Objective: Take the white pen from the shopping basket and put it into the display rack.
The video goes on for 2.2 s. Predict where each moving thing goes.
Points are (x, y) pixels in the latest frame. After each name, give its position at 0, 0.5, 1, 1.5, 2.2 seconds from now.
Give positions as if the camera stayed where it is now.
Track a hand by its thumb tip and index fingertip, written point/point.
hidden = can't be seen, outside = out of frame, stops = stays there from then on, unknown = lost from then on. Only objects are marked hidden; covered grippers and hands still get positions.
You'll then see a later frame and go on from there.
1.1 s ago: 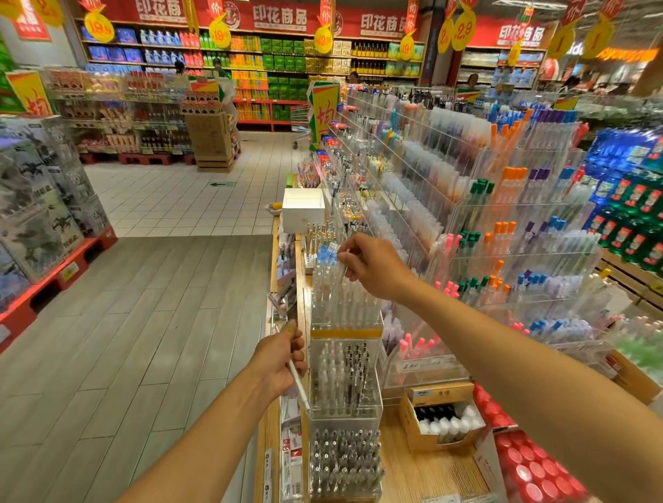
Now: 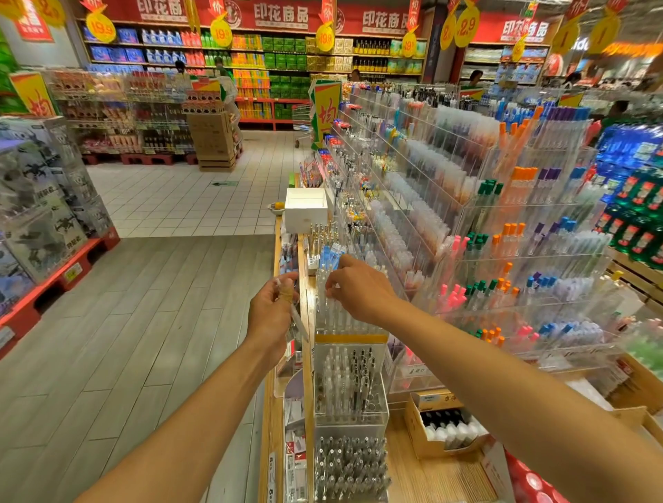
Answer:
white pen: (297, 320) (307, 301) (319, 299) hidden hidden
left hand: (288, 278)/(299, 273) (306, 287)/(313, 276) (319, 299)/(315, 289) (323, 303)/(319, 299) (313, 326)/(317, 326)
right hand: (324, 287)/(326, 281) (387, 293)/(389, 285) (389, 320)/(391, 313) (387, 320)/(383, 314) (389, 319)/(384, 308)

